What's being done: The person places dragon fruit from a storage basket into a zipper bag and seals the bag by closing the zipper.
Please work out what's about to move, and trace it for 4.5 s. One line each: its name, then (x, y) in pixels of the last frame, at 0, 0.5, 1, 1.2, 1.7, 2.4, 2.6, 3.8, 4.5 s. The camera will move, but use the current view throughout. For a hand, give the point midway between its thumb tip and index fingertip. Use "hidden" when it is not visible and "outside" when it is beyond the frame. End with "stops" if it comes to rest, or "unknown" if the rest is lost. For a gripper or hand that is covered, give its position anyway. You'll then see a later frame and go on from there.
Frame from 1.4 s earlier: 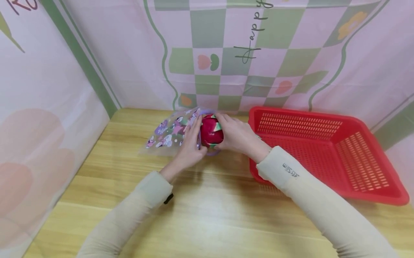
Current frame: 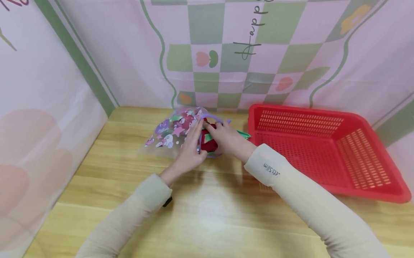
red dragon fruit with green tips: (210, 137) (209, 138) (208, 139) (209, 140) (206, 135) (200, 130) (200, 130) (195, 129) (192, 129)
left hand: (212, 135) (212, 136) (212, 136) (212, 135) (207, 128) stops
right hand: (215, 138) (221, 140) (222, 143) (222, 143) (219, 136) (214, 132) (211, 132) (207, 128) (208, 126)

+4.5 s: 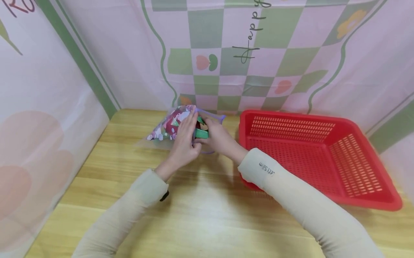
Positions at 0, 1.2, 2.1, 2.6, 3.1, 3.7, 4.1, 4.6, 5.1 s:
red dragon fruit with green tips: (189, 128) (176, 132) (177, 131) (181, 132) (180, 132) (178, 134) (181, 136) stops
clear cartoon-printed zipper bag: (175, 128) (177, 129) (180, 129) (183, 129) (183, 128) (183, 129) (184, 130) (186, 130) (188, 131)
left hand: (206, 127) (210, 128) (211, 131) (215, 130) (215, 129) (217, 133) stops
right hand: (205, 126) (204, 130) (207, 128) (210, 126) (212, 126) (211, 130) (216, 135) (227, 136) (218, 156)

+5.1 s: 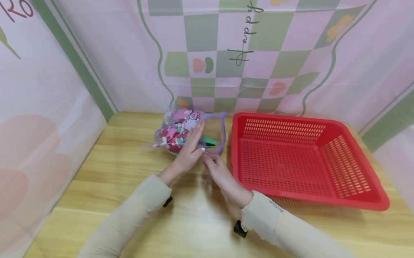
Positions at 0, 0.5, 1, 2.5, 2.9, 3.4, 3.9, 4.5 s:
left hand: (212, 134) (214, 149) (216, 162) (204, 157) (205, 158) (206, 157) (212, 146) (209, 147)

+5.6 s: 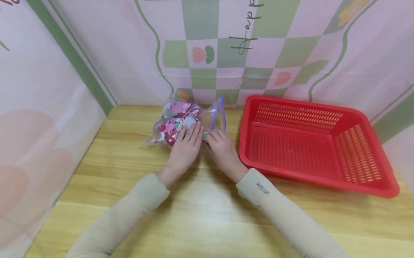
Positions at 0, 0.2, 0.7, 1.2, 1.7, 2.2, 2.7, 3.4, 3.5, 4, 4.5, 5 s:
red dragon fruit with green tips: (175, 132) (175, 132) (174, 134) (174, 132) (173, 133) (170, 135) (171, 136) (166, 138) (166, 138) (164, 140) stops
clear cartoon-printed zipper bag: (185, 123) (185, 122) (184, 124) (183, 123) (182, 124) (180, 126) (180, 127) (176, 129) (176, 129) (174, 131) stops
left hand: (208, 135) (208, 137) (204, 144) (205, 136) (205, 141) (204, 140) (204, 139) (196, 143) (195, 144) (205, 141) (203, 142) (201, 143)

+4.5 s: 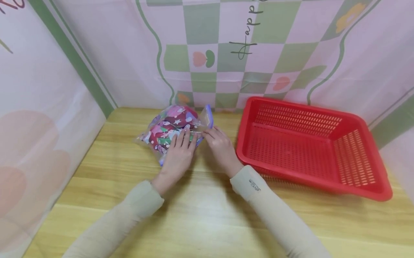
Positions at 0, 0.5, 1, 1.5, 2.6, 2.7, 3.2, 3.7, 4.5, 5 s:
left hand: (203, 141) (201, 142) (199, 144) (197, 142) (191, 146) (189, 146) (192, 144) (202, 139) (167, 116) (157, 114)
right hand: (212, 135) (210, 139) (213, 133) (205, 137) (217, 130) (218, 129) (219, 124) (214, 140) (201, 136) (203, 140)

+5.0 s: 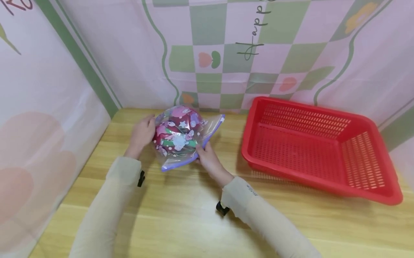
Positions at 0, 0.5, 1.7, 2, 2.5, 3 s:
red dragon fruit with green tips: (172, 139) (176, 140) (175, 141) (172, 141) (158, 139) (155, 139)
clear cartoon-printed zipper bag: (181, 135) (184, 135) (183, 134) (180, 133) (166, 131) (163, 130)
left hand: (163, 115) (171, 118) (166, 123) (162, 125) (145, 124) (143, 126)
right hand: (208, 141) (213, 134) (206, 140) (202, 137) (189, 133) (186, 128)

